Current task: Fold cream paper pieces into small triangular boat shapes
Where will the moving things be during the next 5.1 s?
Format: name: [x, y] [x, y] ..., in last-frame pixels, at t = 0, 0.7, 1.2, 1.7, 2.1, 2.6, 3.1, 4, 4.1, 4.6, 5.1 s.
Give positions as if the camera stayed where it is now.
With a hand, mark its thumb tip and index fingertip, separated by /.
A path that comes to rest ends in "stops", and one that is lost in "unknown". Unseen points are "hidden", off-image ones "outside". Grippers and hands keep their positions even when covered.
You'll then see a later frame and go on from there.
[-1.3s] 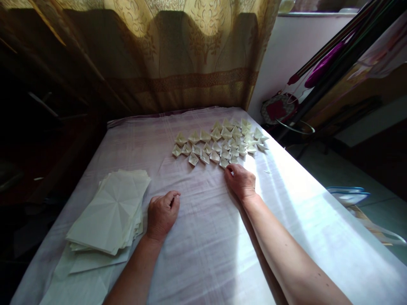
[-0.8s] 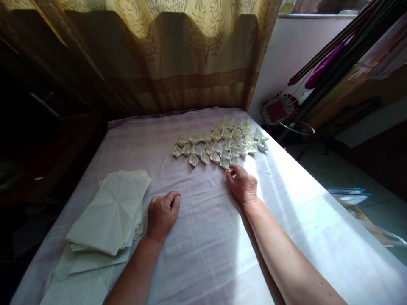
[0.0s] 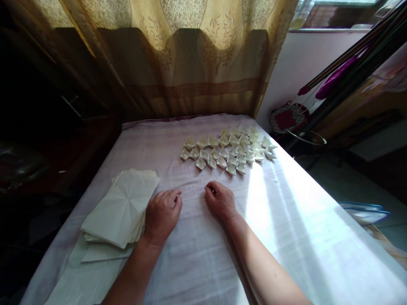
cream paper sheet: [123, 205] [123, 205] [123, 205] [111, 209] [100, 214] [99, 211] [203, 201] [197, 206] [195, 206] [196, 206] [197, 209]
left hand: [176, 196]/[178, 194] [145, 199]/[140, 190] [142, 201]/[139, 195] unknown
right hand: [208, 188]/[206, 190] [208, 190]/[206, 192] [208, 190]/[206, 192] [207, 190]/[206, 193] [207, 190]/[206, 193] [207, 190]/[206, 191] [221, 202]/[216, 190] [215, 207]/[219, 216] [213, 207]/[219, 216] [217, 220]/[210, 218] [217, 218]/[212, 218]

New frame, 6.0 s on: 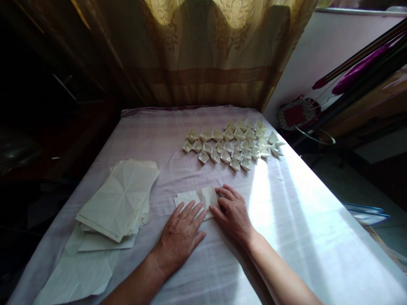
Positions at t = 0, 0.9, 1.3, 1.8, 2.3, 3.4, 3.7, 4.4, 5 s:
cream paper sheet: [198, 201] [201, 209] [207, 204] [203, 198] [201, 199] [200, 202] [199, 202] [198, 205] [198, 206]
left hand: [203, 231]/[208, 212] [195, 203]/[192, 197] [197, 199]/[196, 188] [192, 190]/[186, 195] [190, 190]/[185, 190] [186, 192]/[183, 193] [185, 192]/[183, 194] [182, 196]/[180, 191] [184, 199]/[187, 198]
right hand: [212, 205]/[216, 211] [212, 206]/[213, 203] [215, 193]/[212, 197] [216, 190]/[217, 196] [216, 188]/[217, 197] [215, 191]/[216, 199] [215, 192]/[216, 199] [214, 191]/[212, 195] [213, 192]/[211, 190]

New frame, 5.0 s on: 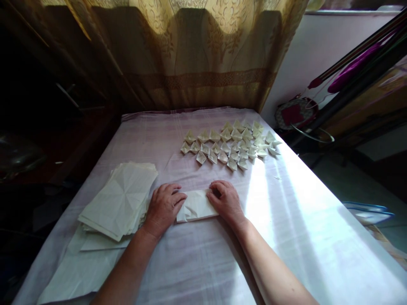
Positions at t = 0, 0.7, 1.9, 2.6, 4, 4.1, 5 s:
left hand: [182, 199]/[185, 198] [183, 212]/[187, 199] [187, 218]/[189, 199] [199, 214]/[191, 199] [188, 242]/[193, 217] [187, 242]/[192, 217] [183, 224]/[187, 222]
right hand: [211, 191]/[208, 189] [199, 218]/[197, 219] [198, 230]/[193, 221] [219, 221]/[213, 214] [194, 248]/[192, 217] [202, 245]/[198, 216] [206, 228]/[201, 216]

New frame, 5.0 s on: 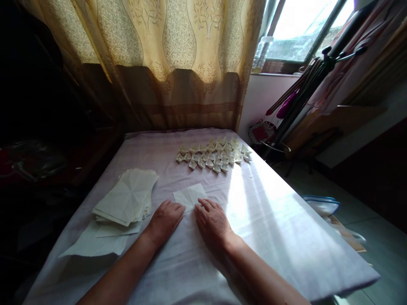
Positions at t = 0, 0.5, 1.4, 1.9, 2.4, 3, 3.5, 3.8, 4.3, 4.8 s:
cream paper sheet: [189, 197] [190, 200] [192, 206] [193, 205] [193, 205] [193, 205] [193, 205] [193, 205] [195, 205] [196, 207]
left hand: [181, 214]/[184, 213] [185, 216]/[186, 214] [183, 211]/[185, 202] [185, 209]/[186, 195] [186, 210]/[189, 205] [192, 216]/[194, 206] [191, 215]/[193, 206] [191, 215]/[193, 207] [192, 209]/[193, 209] [188, 212]/[191, 210]
right hand: [199, 215]/[195, 207] [191, 213]/[187, 213] [203, 210]/[202, 214] [203, 206]/[204, 213] [203, 205]/[204, 211] [203, 205]/[203, 204] [203, 206]/[201, 201] [203, 205]/[201, 201] [196, 209]/[201, 202] [205, 211]/[201, 202]

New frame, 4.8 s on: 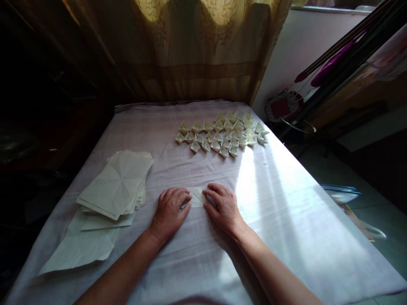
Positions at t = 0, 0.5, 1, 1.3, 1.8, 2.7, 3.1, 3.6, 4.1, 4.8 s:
cream paper sheet: [196, 197] [192, 198] [193, 194] [193, 193] [193, 194] [190, 198] [191, 194] stops
left hand: [188, 203]/[190, 201] [176, 203]/[184, 198] [194, 206]/[193, 209] [193, 203]/[195, 208] [190, 203]/[190, 206] [179, 211]/[187, 208] [183, 198]/[184, 196] [184, 193]/[184, 184] [184, 201]/[189, 194] [184, 201]/[189, 196]
right hand: [207, 202]/[203, 192] [207, 202]/[202, 192] [207, 200]/[201, 193] [210, 205]/[202, 193] [205, 199]/[200, 197] [200, 208]/[194, 208] [200, 197]/[199, 199] [198, 188]/[198, 194] [198, 187]/[196, 184] [199, 188]/[196, 185]

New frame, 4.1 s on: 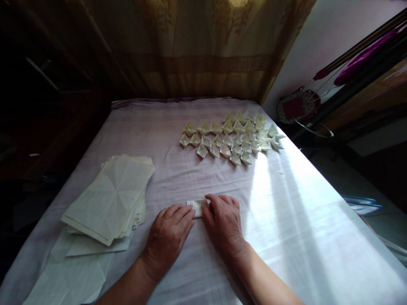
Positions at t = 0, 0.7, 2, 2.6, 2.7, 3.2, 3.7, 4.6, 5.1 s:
left hand: [191, 222]/[196, 212] [190, 221]/[196, 213] [188, 226]/[196, 214] [187, 226]/[196, 214] [186, 227]/[193, 214] [181, 222]/[187, 220] [188, 229]/[194, 215] [182, 233]/[190, 219] [188, 227]/[191, 217]
right hand: [207, 203]/[204, 199] [207, 204]/[204, 199] [205, 213]/[204, 216] [202, 226]/[194, 208] [197, 233]/[192, 209] unknown

